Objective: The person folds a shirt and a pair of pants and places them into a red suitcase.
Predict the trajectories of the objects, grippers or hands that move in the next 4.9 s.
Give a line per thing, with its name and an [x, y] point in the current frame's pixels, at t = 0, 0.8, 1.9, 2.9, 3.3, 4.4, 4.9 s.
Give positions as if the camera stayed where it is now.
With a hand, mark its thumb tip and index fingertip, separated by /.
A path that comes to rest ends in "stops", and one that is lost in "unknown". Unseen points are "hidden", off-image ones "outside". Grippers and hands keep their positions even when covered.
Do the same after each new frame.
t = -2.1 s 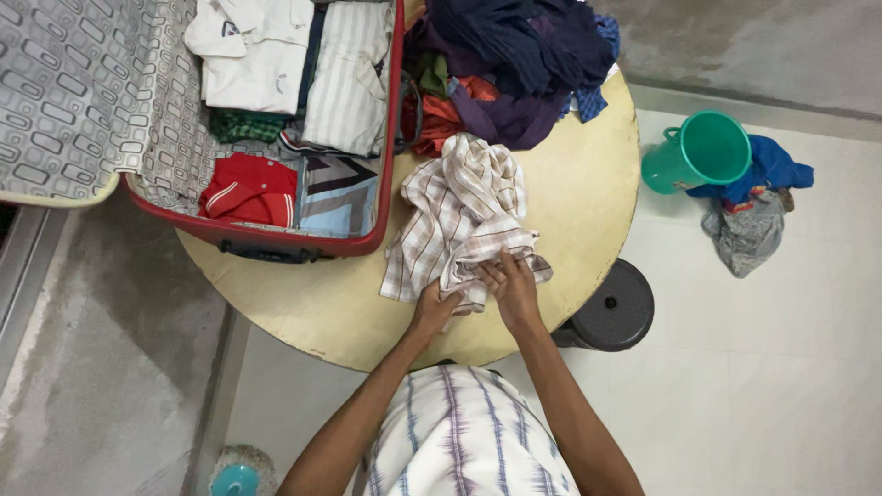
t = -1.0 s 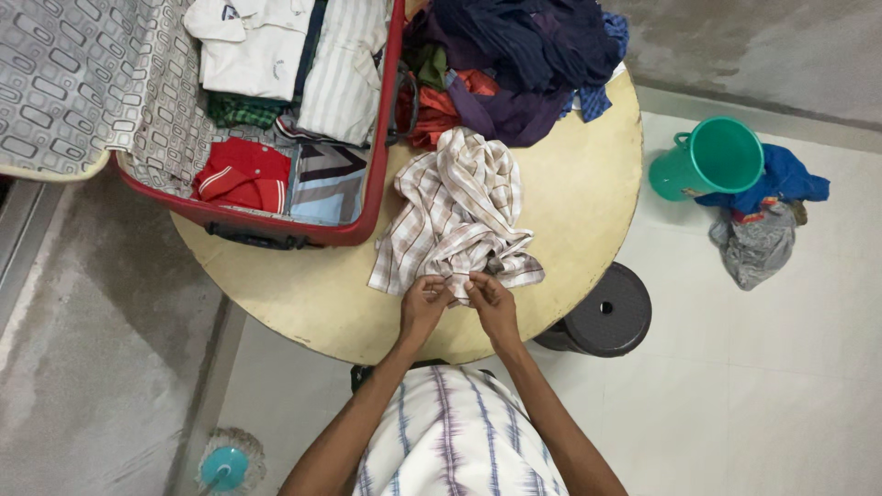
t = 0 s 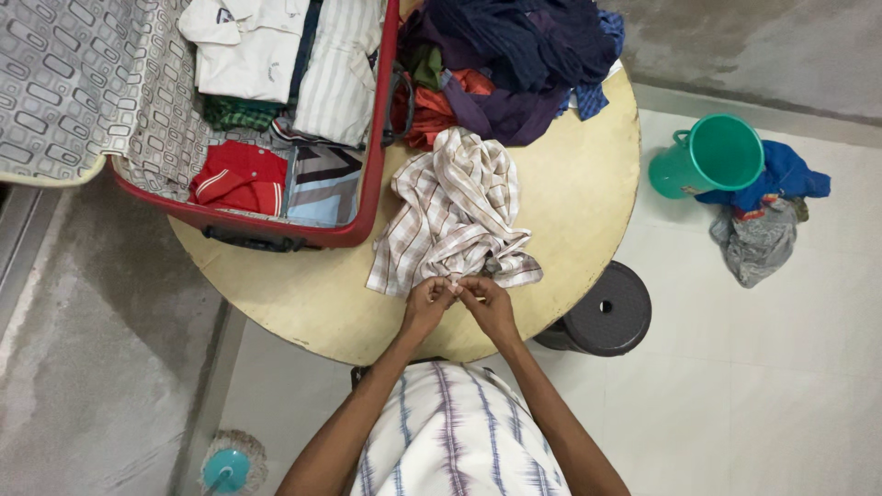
white and brown plaid shirt: [455, 216] [454, 212] [454, 215] [455, 225] [454, 227] [455, 243] [455, 259]
left hand: [456, 288]/[455, 292] [451, 288]/[455, 292] [450, 293]/[451, 286] [429, 300]/[431, 298] [432, 291]/[434, 290] [449, 272]/[453, 276] [454, 254]/[430, 233]
right hand: [458, 291]/[459, 284] [459, 289]/[461, 285] [463, 283]/[459, 284] [492, 269]/[523, 267] [479, 274]/[481, 263] [473, 256]/[471, 260] [413, 355]/[423, 348]

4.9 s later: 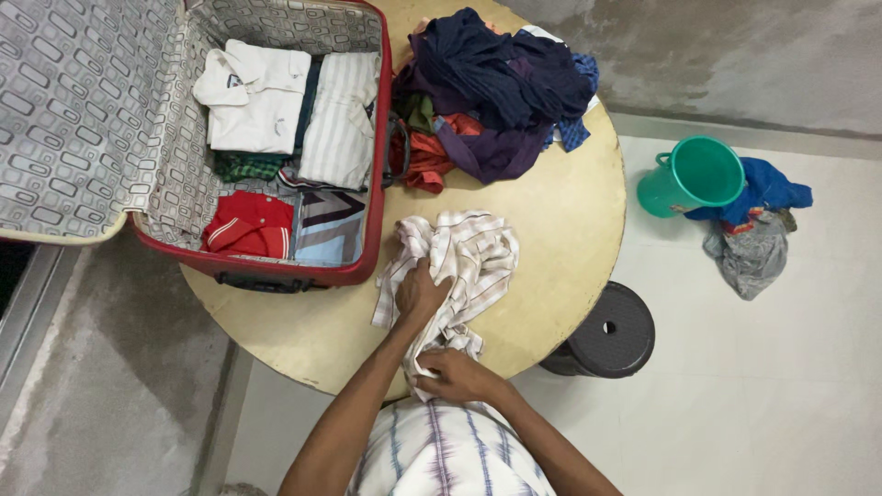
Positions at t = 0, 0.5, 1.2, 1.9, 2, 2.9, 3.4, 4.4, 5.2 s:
white and brown plaid shirt: [452, 287] [453, 297] [444, 305] [450, 300] [451, 301] [443, 312] [436, 312] [437, 308] [441, 307]
left hand: [451, 282]/[427, 263] [455, 342]/[443, 343] [422, 343]/[418, 341] [471, 285]/[464, 270] [472, 281]/[465, 271] [460, 297]/[450, 275] [464, 302]/[452, 274] [470, 311]/[458, 292] [461, 301]/[458, 289]
right hand: [416, 381]/[426, 374] [490, 279]/[491, 278] [503, 240]/[495, 253] [524, 244]/[494, 241] [525, 246]/[496, 241] [501, 281]/[484, 282] [466, 305]/[472, 287] [472, 310]/[472, 301] [486, 291]/[487, 286]

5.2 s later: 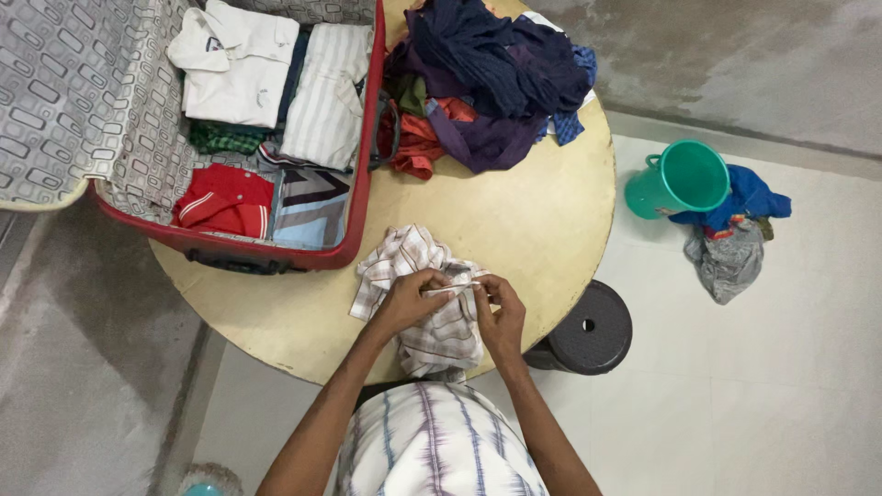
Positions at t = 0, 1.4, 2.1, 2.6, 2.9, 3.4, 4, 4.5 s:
left hand: [451, 295]/[447, 282] [425, 289]/[425, 286] [427, 293]/[427, 285] [427, 297]/[427, 285] [421, 294]/[423, 284] [418, 289]/[418, 282] stops
right hand: [477, 287]/[478, 282] [438, 293]/[440, 288] [439, 299]/[439, 293] [439, 295]/[435, 292] [437, 296]/[434, 291] [433, 292]/[431, 286] [436, 284]/[434, 283] [463, 272]/[459, 276]

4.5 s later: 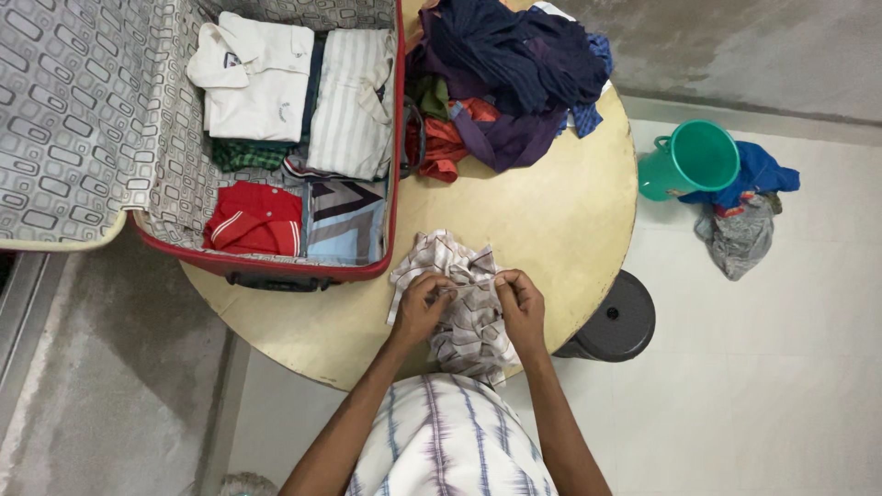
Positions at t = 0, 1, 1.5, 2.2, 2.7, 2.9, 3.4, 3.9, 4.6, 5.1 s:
right hand: [500, 280]/[495, 284] [512, 271]/[511, 267] [473, 299]/[475, 294] [466, 298]/[470, 293] [462, 295]/[463, 290] [461, 298]/[463, 293] [459, 297]/[460, 289] [494, 283]/[494, 282] [469, 304]/[473, 286] [475, 293]/[474, 290]

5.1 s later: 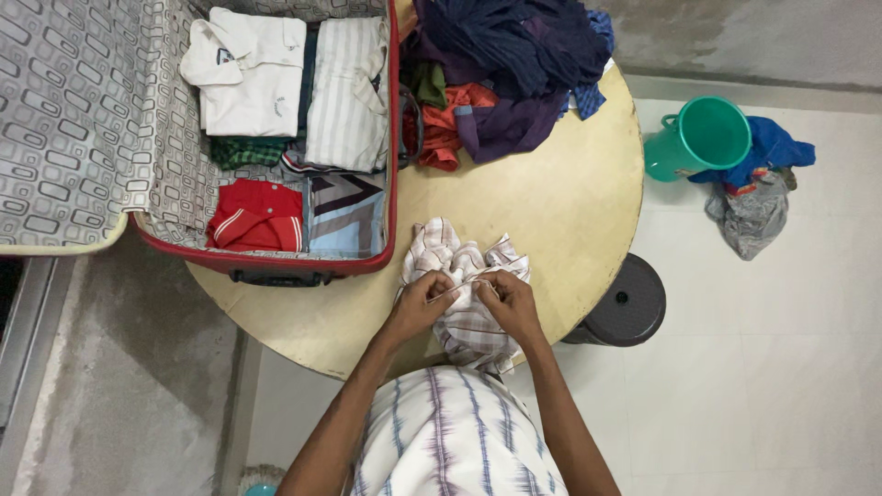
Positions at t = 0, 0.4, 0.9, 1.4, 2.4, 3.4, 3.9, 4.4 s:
right hand: [478, 287]/[478, 284] [473, 285]/[475, 285] [464, 296]/[465, 289] [460, 297]/[466, 293] [464, 301]/[463, 286] [492, 276]/[494, 268] [505, 272]/[506, 268] [506, 275]/[510, 268]

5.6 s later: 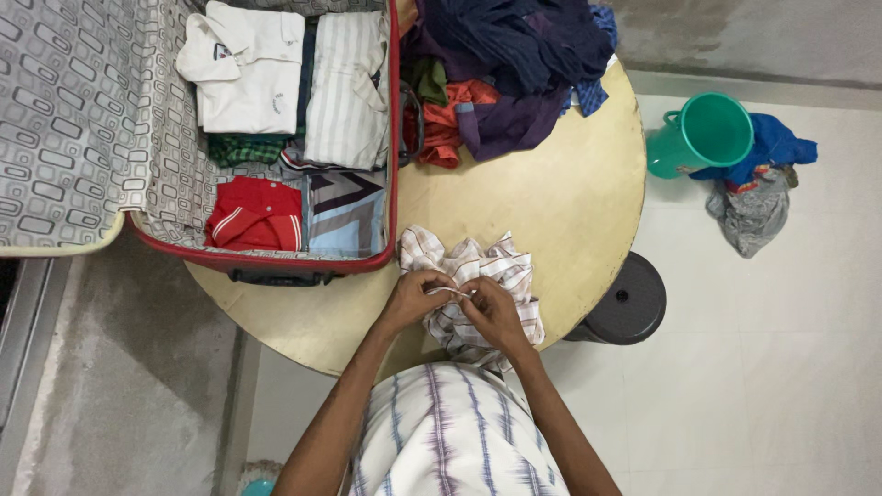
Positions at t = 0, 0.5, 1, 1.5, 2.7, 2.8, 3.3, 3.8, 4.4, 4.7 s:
left hand: [451, 294]/[454, 289] [454, 289]/[458, 280] [452, 285]/[454, 277] [440, 284]/[435, 284] [448, 276]/[448, 276] [449, 278]/[448, 277] [453, 290]/[448, 284] [448, 300]/[451, 293] [439, 299]/[444, 289] [432, 301]/[438, 290]
right hand: [462, 300]/[463, 292] [462, 290]/[466, 286] [466, 282]/[470, 278] [487, 268]/[490, 264] [467, 273]/[467, 261] [461, 278]/[460, 269] [457, 293]/[460, 289] [455, 301]/[457, 298] [450, 298]/[452, 290] [441, 299]/[444, 290]

